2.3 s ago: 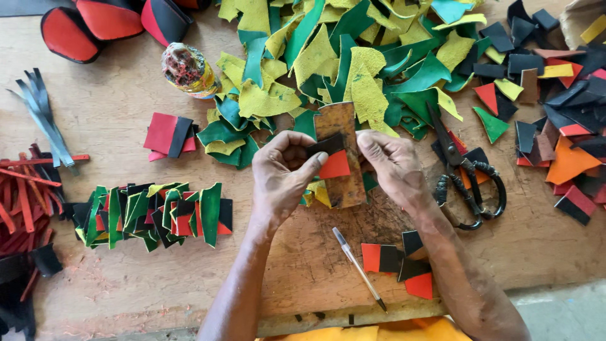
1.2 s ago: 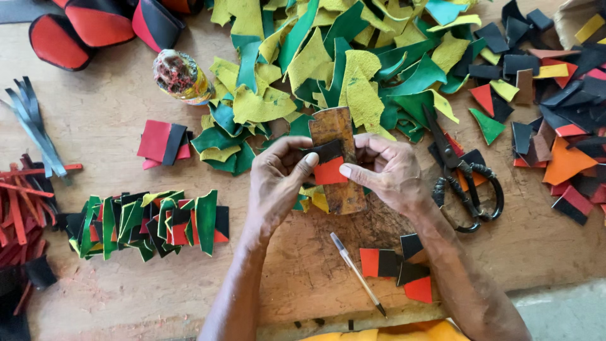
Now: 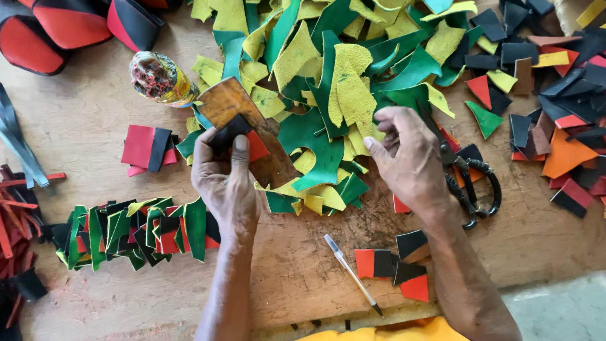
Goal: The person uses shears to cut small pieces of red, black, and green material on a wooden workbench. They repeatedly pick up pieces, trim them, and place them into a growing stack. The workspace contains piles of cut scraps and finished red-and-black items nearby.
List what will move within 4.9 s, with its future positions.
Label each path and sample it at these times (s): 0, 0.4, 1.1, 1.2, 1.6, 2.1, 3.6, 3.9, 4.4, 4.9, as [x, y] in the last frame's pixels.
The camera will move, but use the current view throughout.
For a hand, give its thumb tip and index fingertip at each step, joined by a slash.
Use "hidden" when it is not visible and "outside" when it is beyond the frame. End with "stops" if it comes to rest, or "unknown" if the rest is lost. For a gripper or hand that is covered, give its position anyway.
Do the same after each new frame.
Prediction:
brown template with red and black leather pieces: [244, 133] [265, 134] [267, 136] [271, 137] [286, 146] [269, 135] [274, 141] [271, 138] [281, 141] [305, 155]
small green leather triangle: [353, 188] [349, 162] [373, 110] [356, 75] [350, 72] hidden hidden hidden hidden hidden
large teal-green leather scrap: [312, 147] [312, 147] [312, 147] [312, 147] [312, 147] [346, 137] hidden hidden hidden hidden
elongated green leather piece: hidden hidden hidden hidden hidden hidden [322, 147] [341, 118] [321, 124] [349, 152]
left hand: [244, 137]/[229, 125] [260, 137]/[248, 126] [263, 138]/[251, 126] [264, 138]/[252, 126] [280, 143]/[270, 133] [265, 136]/[254, 125] [270, 142]/[257, 130] [266, 141]/[253, 130] [275, 140]/[264, 129] [300, 154]/[294, 137]
right hand: [364, 139]/[378, 114] [338, 172]/[346, 152] [376, 112]/[379, 101] [375, 114]/[377, 93] [331, 150]/[355, 121] [392, 109]/[385, 106] [341, 151]/[354, 123] [359, 124]/[365, 121] [341, 144]/[348, 128] [354, 149]/[361, 119]

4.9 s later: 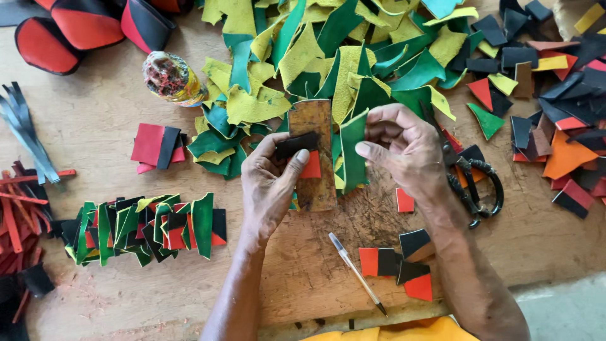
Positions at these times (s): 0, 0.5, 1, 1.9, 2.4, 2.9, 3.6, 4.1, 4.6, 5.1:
brown template with red and black leather pieces: [311, 154] [319, 157] [317, 153] [273, 135] [284, 139] [288, 141] [283, 141] [278, 137] [258, 131] [288, 153]
elongated green leather piece: [354, 152] [345, 154] [342, 158] [333, 111] [317, 107] [317, 107] [317, 107] [317, 107] [317, 107] [331, 137]
long curved green leather scrap: hidden hidden hidden hidden hidden hidden [387, 133] [365, 210] stops
notched teal-green leather scrap: hidden hidden hidden [329, 154] [329, 154] [329, 154] [333, 148] [343, 145] [341, 174] [341, 174]
yellow rectangular leather scrap: hidden hidden hidden hidden [351, 163] [351, 163] [365, 158] [383, 138] [377, 147] hidden
tapered yellow leather scrap: hidden hidden hidden [327, 181] [338, 178] [319, 211] stops
left hand: [306, 153]/[301, 136] [316, 156]/[311, 141] [315, 156]/[310, 142] [267, 138]/[254, 126] [279, 142]/[266, 129] [282, 143]/[268, 129] [279, 141]/[264, 128] [273, 139]/[258, 126] [254, 135]/[240, 124] [283, 143]/[276, 131]
right hand: [359, 149]/[366, 120] [349, 146]/[356, 129] [347, 147]/[352, 128] [361, 126]/[362, 104] [354, 184]/[366, 166] [372, 153]/[369, 144] [388, 122]/[396, 119] [375, 173]/[371, 152] [363, 142]/[361, 124] [353, 126]/[355, 121]

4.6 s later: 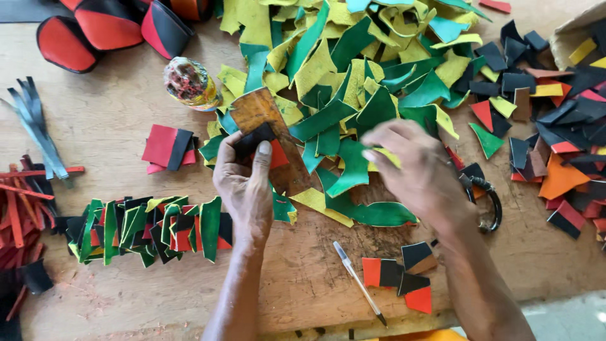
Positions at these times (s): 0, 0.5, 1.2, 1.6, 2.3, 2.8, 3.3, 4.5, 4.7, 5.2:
brown template with red and black leather pieces: [269, 138] [295, 161] [310, 176] [308, 174] [307, 170] [311, 170] [305, 160] [231, 131] [237, 134] [288, 155]
elongated green leather piece: [322, 120] [339, 148] [349, 157] [349, 160] [339, 144] [342, 146] [336, 139] [318, 166] stops
wide fan-shaped green leather piece: hidden hidden hidden hidden hidden hidden hidden [223, 6] outside [335, 129]
left hand: [265, 143]/[251, 131] [291, 152]/[285, 139] [305, 169]/[296, 156] [303, 169]/[295, 156] [302, 164]/[296, 154] [307, 164]/[299, 154] [301, 158]/[293, 144] [226, 136]/[216, 127] [230, 137]/[219, 126] [283, 155]/[275, 142]
right hand: [369, 154]/[368, 137] [359, 139]/[362, 134] [352, 135]/[365, 119] [346, 136]/[352, 123] [338, 148]/[348, 120] [343, 148]/[345, 126] [340, 155]/[340, 121] [218, 55]/[210, 17] [268, 28]/outside [359, 125]/[357, 108]

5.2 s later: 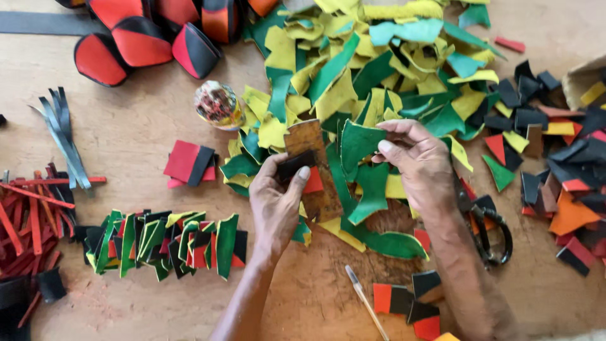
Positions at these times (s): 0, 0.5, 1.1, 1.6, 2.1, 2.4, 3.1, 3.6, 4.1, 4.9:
brown template with red and black leather pieces: [311, 169] [319, 174] [326, 180] [320, 178] [316, 174] [317, 172] [314, 173] [312, 171] [318, 173] [317, 174]
wide fan-shaped green leather piece: [358, 147] [355, 160] [351, 184] [352, 174] [360, 169] [352, 165] [336, 176] [335, 176] [352, 170] [342, 172]
left hand: [306, 169]/[298, 156] [315, 173]/[308, 158] [324, 182]/[317, 165] [325, 182]/[312, 165] [322, 177]/[311, 162] stops
right hand: [382, 145]/[382, 128] [371, 164]/[373, 149] [350, 176]/[361, 147] [358, 178]/[357, 149] [369, 174]/[376, 159] [356, 178]/[371, 167] [355, 170]/[359, 172] [364, 162]/[346, 165] [360, 172]/[364, 161] [351, 176]/[356, 170]

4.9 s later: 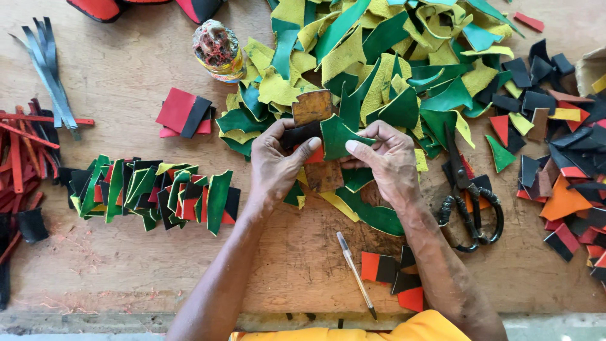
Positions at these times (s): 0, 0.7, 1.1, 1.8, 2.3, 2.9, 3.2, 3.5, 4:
brown template with red and black leather pieces: [315, 138] [311, 136] [295, 129] [293, 128] [307, 135] [308, 135] [311, 139] stops
wide fan-shaped green leather piece: [341, 138] [336, 139] [326, 133] [325, 131] [335, 137] stops
left hand: [318, 140]/[310, 126] [320, 142]/[309, 127] [306, 135]/[294, 122] [304, 134]/[292, 120] [318, 143]/[307, 127] [317, 143]/[306, 129] [309, 136]/[305, 125] stops
right hand: [349, 143]/[355, 138] [355, 136]/[351, 133] [428, 116]/[386, 101] [405, 117]/[378, 106] [347, 145]/[350, 131] [343, 148]/[345, 130] [346, 146]/[347, 131] stops

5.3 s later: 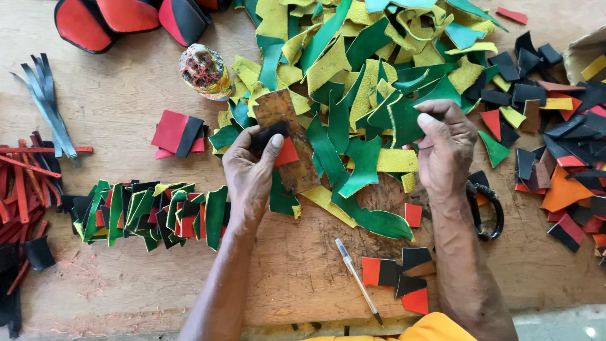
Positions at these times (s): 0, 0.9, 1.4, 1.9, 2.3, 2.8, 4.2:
brown template with red and black leather pieces: [286, 140] [293, 139] [279, 131] [275, 131] [298, 141] [304, 148] [316, 159]
elongated green leather piece: [325, 152] [325, 152] [397, 111] [398, 114] [358, 135] [342, 140] [335, 170]
wide fan-shaped green leather piece: [402, 121] [384, 133] hidden hidden hidden hidden hidden
left hand: [279, 137]/[271, 125] [283, 136]/[277, 123] [269, 131]/[261, 119] [263, 130]/[254, 118] [288, 139]/[283, 125] [296, 143]/[289, 128] [318, 161]/[311, 147]
right hand: [424, 121]/[421, 113] [321, 169]/[339, 132] [400, 118]/[405, 106] [404, 120]/[409, 105] [368, 138]/[366, 122] [354, 149]/[350, 132] [337, 153]/[346, 125]

